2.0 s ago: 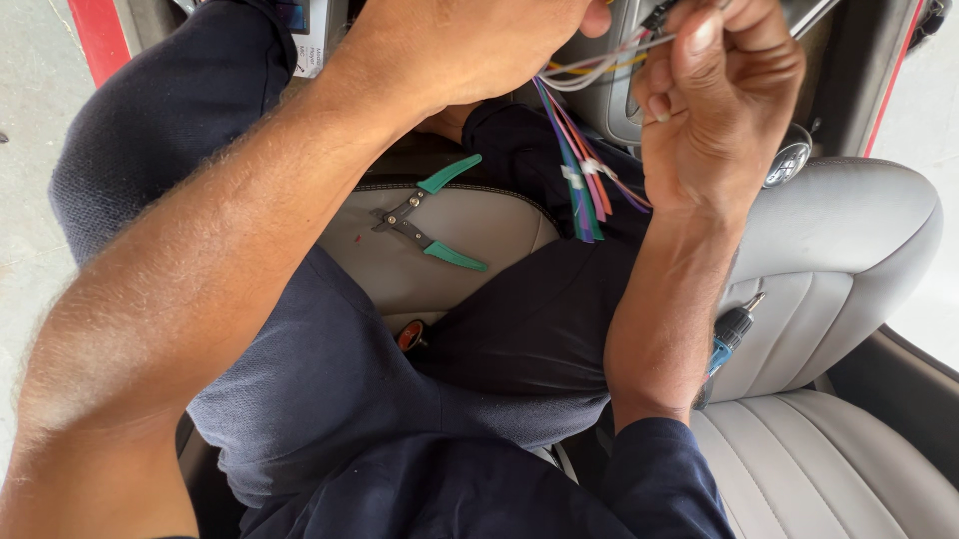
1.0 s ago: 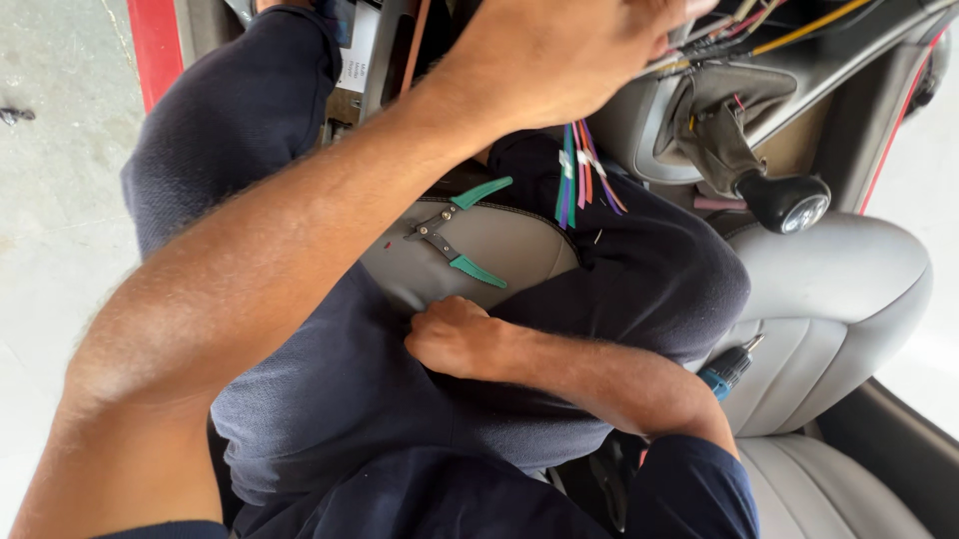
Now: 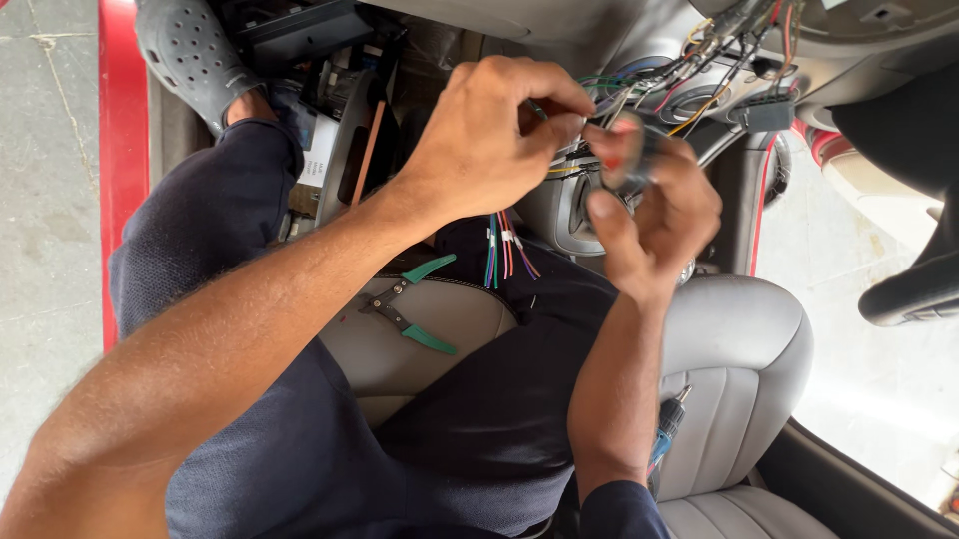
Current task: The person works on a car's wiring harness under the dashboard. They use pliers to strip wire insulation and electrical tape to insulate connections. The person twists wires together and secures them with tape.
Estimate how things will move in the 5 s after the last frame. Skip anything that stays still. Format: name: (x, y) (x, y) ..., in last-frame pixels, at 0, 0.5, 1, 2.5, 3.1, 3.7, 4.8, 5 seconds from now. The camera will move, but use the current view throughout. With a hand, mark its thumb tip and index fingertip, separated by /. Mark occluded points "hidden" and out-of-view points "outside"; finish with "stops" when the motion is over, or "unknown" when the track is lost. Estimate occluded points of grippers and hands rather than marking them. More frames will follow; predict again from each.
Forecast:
black electrical tape roll with red core: (626, 156) (596, 111) (593, 125) hidden (584, 59) hidden hidden (561, 111)
multicolored wiring harness: (557, 162) (554, 147) (555, 146) (552, 157) (528, 168) (547, 152) (523, 165) (547, 154)
left hand: (568, 122)/(581, 111) (587, 134)/(585, 82) (585, 79)/(588, 77) (577, 106)/(584, 105) (572, 64)/(554, 64) (539, 107)/(583, 74) unknown
right hand: (592, 191)/(615, 154) (579, 150)/(588, 132) (576, 172)/(586, 149) (592, 106)/(603, 100) (586, 110)/(606, 90) (591, 105)/(607, 101) (584, 105)/(603, 94) (588, 105)/(602, 108)

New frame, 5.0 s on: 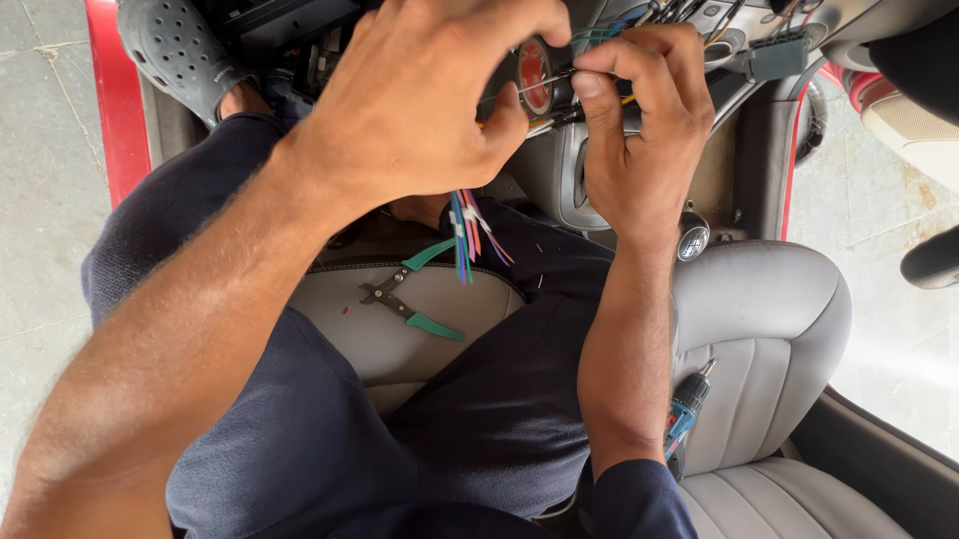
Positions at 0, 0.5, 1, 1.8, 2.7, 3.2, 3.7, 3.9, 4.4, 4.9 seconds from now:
black electrical tape roll with red core: (539, 75) (575, 137) (552, 25) (547, 91) (554, 77) (572, 126) (578, 135) (606, 112) (609, 165) (668, 225)
multicolored wiring harness: (536, 126) (533, 147) (533, 122) (538, 135) (525, 144) (537, 118) (627, 45) (554, 161) (566, 143) (617, 149)
left hand: (496, 91)/(530, 51) (563, 92)/(556, 83) (518, 28)/(515, 23) (556, 63)/(549, 55) (575, 37)/(556, 32) (598, 37)/(592, 27) (591, 48)/(577, 38) (596, 35)/(574, 30) (590, 28)/(577, 38) (587, 36)/(600, 32)
right hand: (577, 67)/(593, 69) (594, 69)/(603, 59) (583, 61)/(598, 47) (599, 67)/(621, 39) (546, 92)/(568, 40) (615, 75)/(556, 77) (622, 71)/(561, 100) (604, 91)/(572, 112) (641, 152)/(599, 129) (754, 251)/(684, 195)

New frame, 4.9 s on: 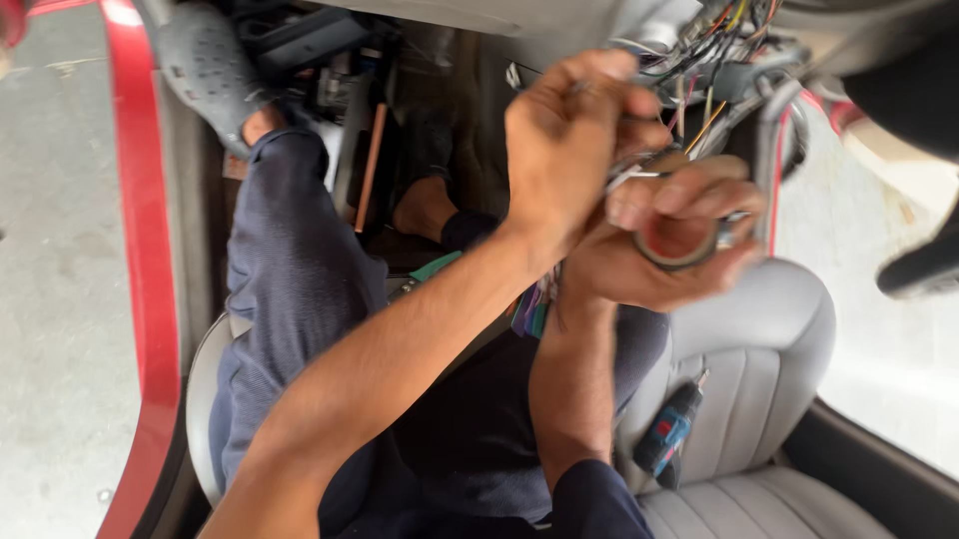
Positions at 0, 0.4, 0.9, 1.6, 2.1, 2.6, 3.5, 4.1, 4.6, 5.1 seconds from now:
black electrical tape roll with red core: (677, 237) (717, 182) (709, 156) (694, 159) (688, 149) (693, 159) (619, 118) (592, 102) (598, 109) (590, 103)
multicolored wiring harness: (629, 168) (603, 160) (607, 148) (571, 138) (594, 152) (583, 153) (562, 142) (555, 132) stops
left hand: (606, 67)/(617, 64) (625, 143)/(598, 135) (613, 143)/(606, 118) (566, 109)/(558, 111) (594, 148)/(588, 131) (597, 118)/(599, 112) (573, 90)/(579, 78) (584, 92)/(595, 50) (577, 62)/(580, 51) (569, 81)/(570, 43)
right hand: (755, 262)/(693, 210) (694, 149)/(731, 143) (658, 110)/(715, 114) (641, 114)/(697, 130) (636, 116)/(692, 109) (628, 124)/(693, 123) (616, 108)/(609, 94) (576, 133)/(571, 107) (584, 146)/(576, 128) (582, 134)/(576, 111)

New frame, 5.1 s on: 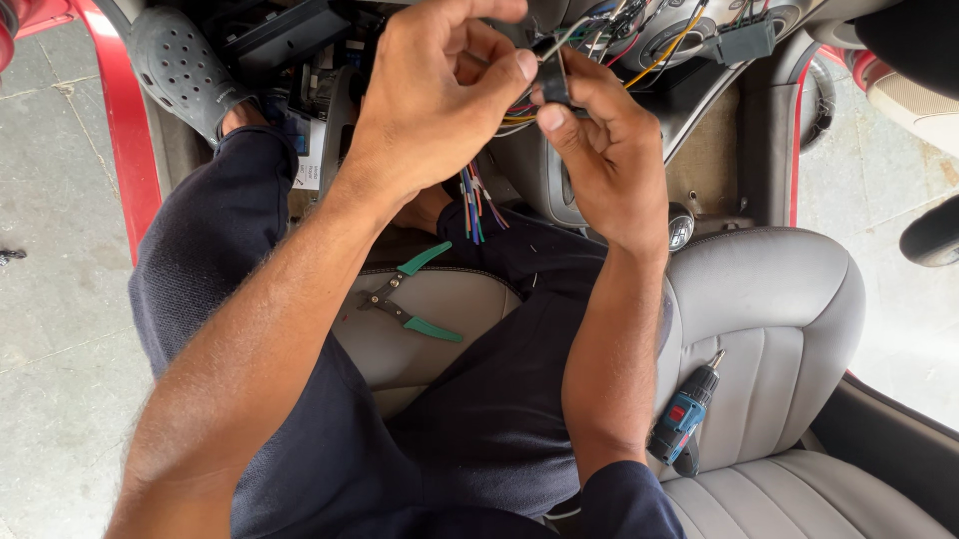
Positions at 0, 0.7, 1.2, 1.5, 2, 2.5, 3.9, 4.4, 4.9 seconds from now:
black electrical tape roll with red core: (553, 81) (555, 92) (563, 90) (562, 29) (556, 45) (551, 61) (547, 108) (544, 107) (532, 39)
multicolored wiring harness: (517, 114) (517, 122) (524, 107) (527, 117) (529, 117) (529, 131) (528, 166) (511, 139) (496, 150)
left hand: (523, 60)/(521, 17) (539, 66)/(546, 52) (522, 46)/(526, 49) (532, 89)/(528, 84) (537, 64)/(520, 67) (518, 81)/(526, 17) (545, 112)/(564, 122) (514, 63)/(565, 54) (504, 35)/(509, 40)
right hand: (547, 115)/(539, 91) (549, 128)/(539, 105) (562, 129)/(555, 94) (575, 64)/(582, 36) (541, 76)/(552, 51) (564, 62)/(574, 47) (588, 76)/(584, 72) (569, 92)/(574, 79) (548, 86)/(572, 65)

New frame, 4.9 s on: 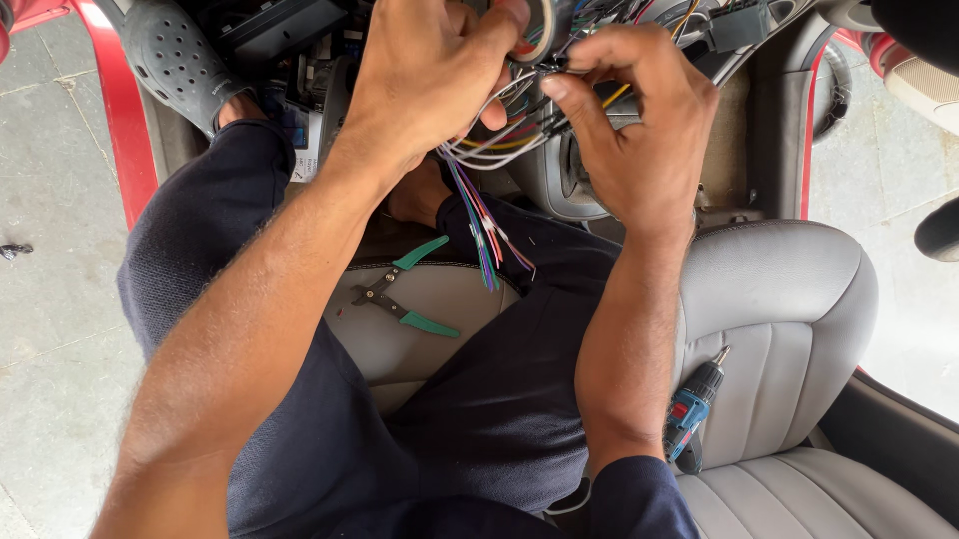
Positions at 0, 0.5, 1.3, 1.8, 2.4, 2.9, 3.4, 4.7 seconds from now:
black electrical tape roll with red core: (530, 27) (532, 51) (530, 28) (532, 77) (530, 106) (555, 78) (540, 25) (530, 74)
multicolored wiring harness: (494, 144) (520, 126) (497, 140) (525, 133) (514, 138) (518, 119) (513, 120) (491, 128)
left hand: (502, 23)/(507, 28) (494, 66)/(535, 8) (506, 14)/(501, 36) (515, 82)/(544, 39) (522, 71)/(532, 71) (544, 48)/(541, 57) (519, 18)/(490, 3) (514, 7)/(505, 16)
right hand: (548, 76)/(572, 53) (566, 57)/(580, 52) (560, 64)/(574, 49) (562, 54)/(578, 57) (570, 57)/(578, 52) (567, 63)/(578, 55) (571, 64)/(579, 56) (514, 111)/(539, 98)

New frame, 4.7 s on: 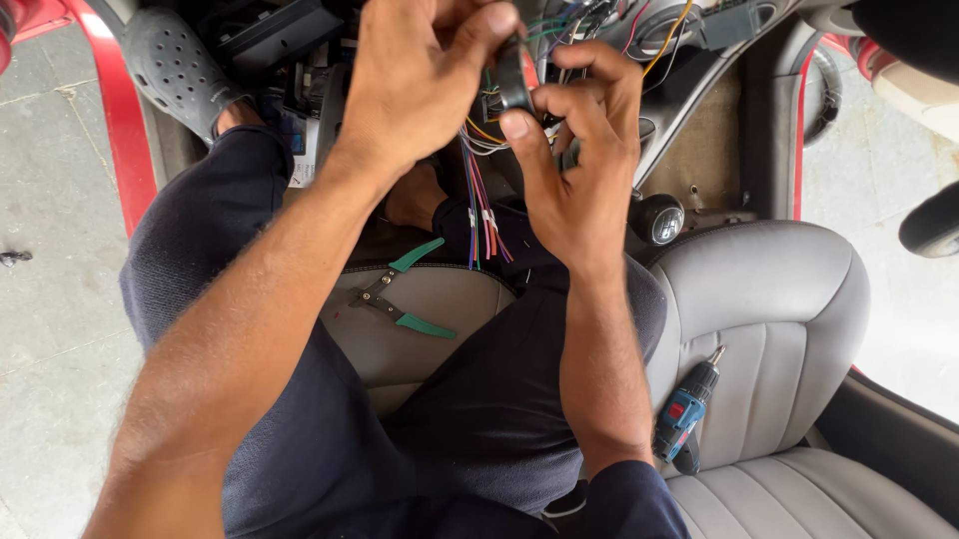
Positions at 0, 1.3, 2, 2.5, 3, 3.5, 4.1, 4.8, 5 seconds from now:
black electrical tape roll with red core: (518, 78) (547, 135) (632, 119) (639, 124) (630, 127) (678, 134) (543, 292) (426, 352) (405, 363)
multicolored wiring harness: (482, 132) (527, 134) (548, 134) (556, 123) (546, 131) (537, 153) (496, 123) (478, 130) (487, 127)
left hand: (502, 14)/(494, 22) (527, 1)/(518, 38) (555, 114)/(570, 107) (542, 110)/(542, 97) (549, 126)/(540, 152) (498, 100)/(479, 52) (479, 99)/(469, 65) (465, 147)/(469, 109) (477, 140)/(473, 89)
right hand: (504, 114)/(528, 101) (568, 104)/(537, 76) (584, 90)/(609, 89) (585, 91)/(612, 90) (576, 100)/(598, 107) (625, 111)/(652, 103) (533, 350)/(551, 297) (388, 397)/(354, 368) (420, 348)/(378, 251)

